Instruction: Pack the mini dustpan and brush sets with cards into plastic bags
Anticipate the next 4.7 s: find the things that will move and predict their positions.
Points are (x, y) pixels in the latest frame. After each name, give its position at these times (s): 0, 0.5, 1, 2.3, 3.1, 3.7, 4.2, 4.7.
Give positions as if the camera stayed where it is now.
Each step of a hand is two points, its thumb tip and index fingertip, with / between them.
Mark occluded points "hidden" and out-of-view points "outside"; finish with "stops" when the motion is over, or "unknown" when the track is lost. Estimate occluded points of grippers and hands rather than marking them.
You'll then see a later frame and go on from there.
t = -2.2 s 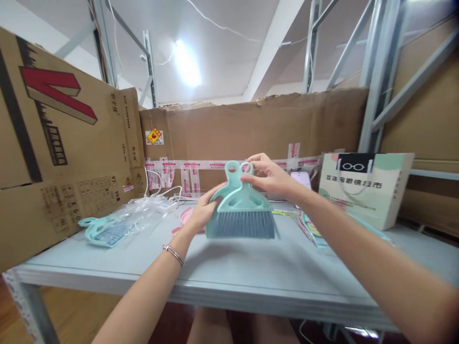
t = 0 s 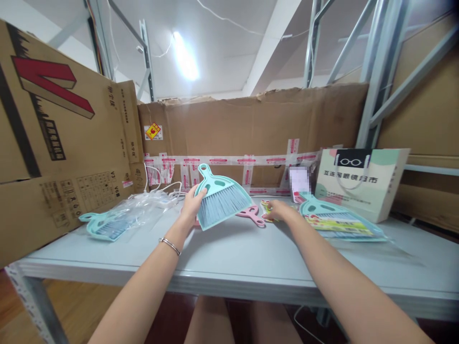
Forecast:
teal mini dustpan: (222, 201) (217, 200) (215, 194) (248, 186) (242, 193) (230, 196) (228, 192) (222, 203)
teal mini brush: (220, 195) (215, 195) (213, 188) (245, 180) (239, 186) (227, 190) (225, 186) (219, 198)
yellow-green label card: (268, 209) (264, 195) (224, 191) (249, 189) (246, 194) (236, 201) (233, 198) (220, 203)
clear plastic bag: (149, 205) (149, 205) (149, 205) (174, 192) (190, 204) (196, 182) (207, 174) (214, 190)
left hand: (209, 188)/(207, 185) (207, 189)/(204, 187) (203, 182)/(204, 185) (170, 201)/(178, 204) (185, 207)/(186, 208) (205, 197)/(210, 195) (212, 195)/(197, 182) (215, 208)/(212, 203)
right hand: (264, 219)/(267, 214) (260, 188)/(265, 181) (219, 208)/(219, 190) (247, 189)/(252, 185) (244, 194)/(245, 190) (233, 199)/(232, 194) (233, 196)/(234, 191) (239, 195)/(239, 194)

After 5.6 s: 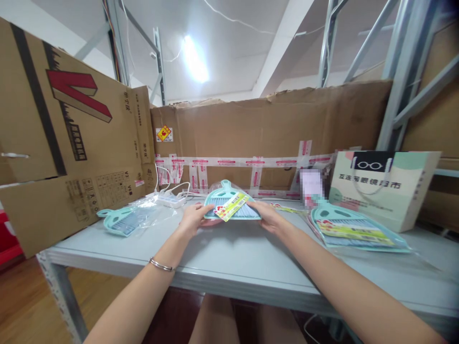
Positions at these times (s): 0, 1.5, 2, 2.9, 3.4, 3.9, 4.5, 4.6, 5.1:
teal mini dustpan: (230, 204) (234, 202) (231, 203) (223, 182) (227, 178) (231, 186) (337, 204) stops
teal mini brush: (229, 201) (234, 199) (230, 199) (221, 177) (225, 175) (230, 182) (332, 200) stops
yellow-green label card: (232, 205) (235, 201) (228, 201) (218, 182) (224, 187) (229, 192) (337, 208) stops
clear plastic bag: (228, 198) (232, 199) (230, 200) (223, 183) (226, 180) (231, 186) (337, 205) stops
clear plastic bag: (156, 209) (156, 209) (156, 209) (156, 209) (156, 209) (156, 209) (156, 209) (156, 209) (157, 200)
left hand: (218, 204)/(214, 208) (230, 212)/(231, 211) (216, 210)/(216, 213) (207, 202)/(203, 208) (210, 201)/(197, 184) (218, 203)/(212, 190) (218, 207)/(219, 211) (210, 203)/(212, 206) (170, 206)/(171, 210)
right hand: (245, 203)/(244, 203) (245, 205)/(244, 203) (246, 205)/(246, 203) (240, 207)/(244, 185) (246, 194)/(260, 173) (250, 191)/(252, 182) (370, 216)/(368, 206) (364, 215)/(355, 201) (358, 198)/(349, 187)

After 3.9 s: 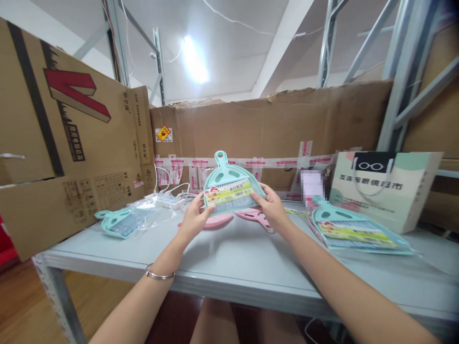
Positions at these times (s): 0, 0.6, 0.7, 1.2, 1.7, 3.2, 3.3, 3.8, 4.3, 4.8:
teal mini dustpan: (231, 187) (339, 206) (341, 210) stops
teal mini brush: (229, 183) (335, 201) stops
pink mini dustpan: (217, 220) (217, 220) (217, 220) (217, 220) (217, 220) (225, 171) (237, 169) (239, 211) (239, 226) (249, 232)
pink brush with white bristles: (255, 217) (255, 217) (255, 217) (255, 217) (255, 217) (285, 203) (292, 210) (279, 207) (252, 220) (250, 224)
yellow-green label card: (229, 193) (341, 210) stops
clear plastic bag: (231, 187) (340, 207) (342, 211) stops
clear plastic bag: (153, 210) (153, 210) (153, 210) (156, 201) (228, 190) (247, 193) (247, 193) hidden hidden hidden
left hand: (218, 205)/(212, 192) (218, 208)/(219, 212) (209, 205)/(211, 207) (169, 207)/(170, 211) (225, 208)/(227, 214) (197, 180)/(180, 165) (204, 174)/(189, 161) (235, 178)/(236, 177) (247, 193)/(249, 190) (246, 197)/(245, 196)
right hand: (250, 192)/(252, 183) (371, 217)/(369, 207) (365, 215)/(355, 201) (359, 199)/(350, 188) (244, 203)/(249, 195) (305, 169)/(309, 180) (308, 167)/(311, 179) (275, 177)/(272, 167) (246, 191)/(251, 184) (243, 198)/(243, 200)

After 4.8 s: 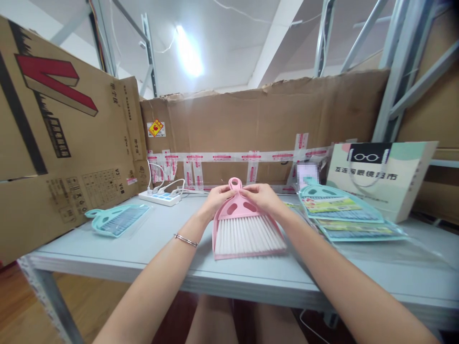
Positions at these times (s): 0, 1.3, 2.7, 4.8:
pink mini dustpan: (244, 227) (243, 236) (239, 225) (219, 190)
pink brush with white bristles: (242, 219) (243, 225) (238, 216) (218, 186)
yellow-green label card: (290, 204) (290, 204) hidden (252, 212)
left hand: (241, 191)/(240, 190) (242, 198)/(242, 197) (233, 203)/(234, 204) (219, 184)/(214, 178)
right hand: (237, 192)/(238, 194) (234, 198)/(239, 202) (248, 184)/(246, 190) (247, 211)/(248, 213)

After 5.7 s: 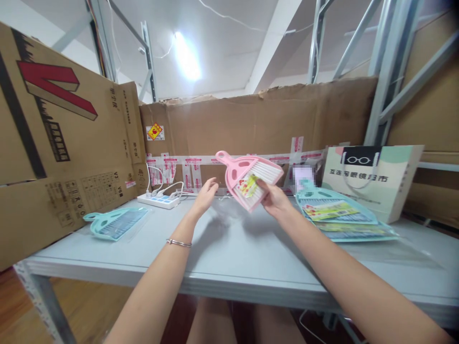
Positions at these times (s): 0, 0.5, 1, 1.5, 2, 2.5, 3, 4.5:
pink mini dustpan: (251, 180) (268, 175) (263, 179) (251, 187) (246, 207) (230, 212) (233, 209) (235, 202)
pink brush with white bristles: (248, 176) (265, 172) (260, 175) (248, 184) (243, 205) (228, 210) (231, 207) (233, 200)
yellow-green label card: (249, 185) (278, 170) (275, 171) (263, 178) (247, 197) (233, 205) (239, 198) (231, 201)
clear plastic bag: (226, 207) (227, 195) (218, 197) (220, 213) (213, 202) (197, 191) (210, 196) (225, 188)
left hand: (221, 188)/(221, 181) (213, 194)/(214, 194) (211, 200)/(199, 185) (213, 208)/(217, 207) (210, 200)/(211, 200) (208, 193)/(210, 194) (209, 193)/(210, 196) (228, 204)/(228, 199)
right hand: (255, 182)/(258, 177) (272, 179)/(274, 172) (268, 180)/(267, 175) (260, 187)/(254, 182) (252, 201)/(250, 197) (237, 207)/(235, 202) (239, 206)/(237, 200) (249, 192)/(251, 195)

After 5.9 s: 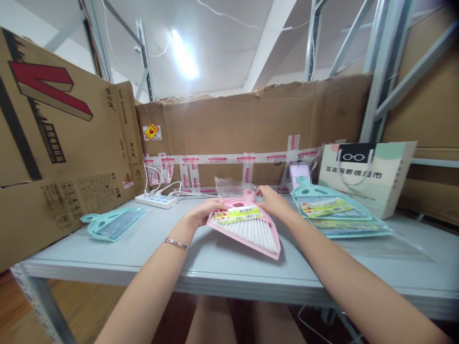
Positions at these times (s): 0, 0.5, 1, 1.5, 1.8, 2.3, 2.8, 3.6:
pink mini dustpan: (244, 225) (235, 208) (231, 201) (234, 207) (233, 204) (237, 202) (231, 196) (233, 183)
pink brush with white bristles: (243, 221) (235, 206) (231, 199) (234, 205) (233, 202) (237, 200) (231, 194) (232, 181)
yellow-green label card: (239, 214) (228, 202) (223, 197) (224, 204) (225, 199) (226, 201) (218, 198) (223, 182)
clear plastic bag: (235, 193) (234, 192) (230, 194) (233, 202) (233, 202) (237, 203) (231, 197) (233, 183)
left hand: (231, 210)/(230, 206) (221, 201)/(222, 198) (217, 197)/(214, 198) (219, 206)/(212, 207) (221, 206)/(216, 206) (220, 206)/(215, 209) (210, 198)/(208, 205) unknown
right hand: (256, 202)/(258, 197) (258, 200)/(257, 200) (247, 198)/(246, 197) (248, 206)/(249, 202) (249, 204)/(256, 199) (252, 202)/(261, 198) (241, 208)/(241, 193) (251, 191)/(258, 194)

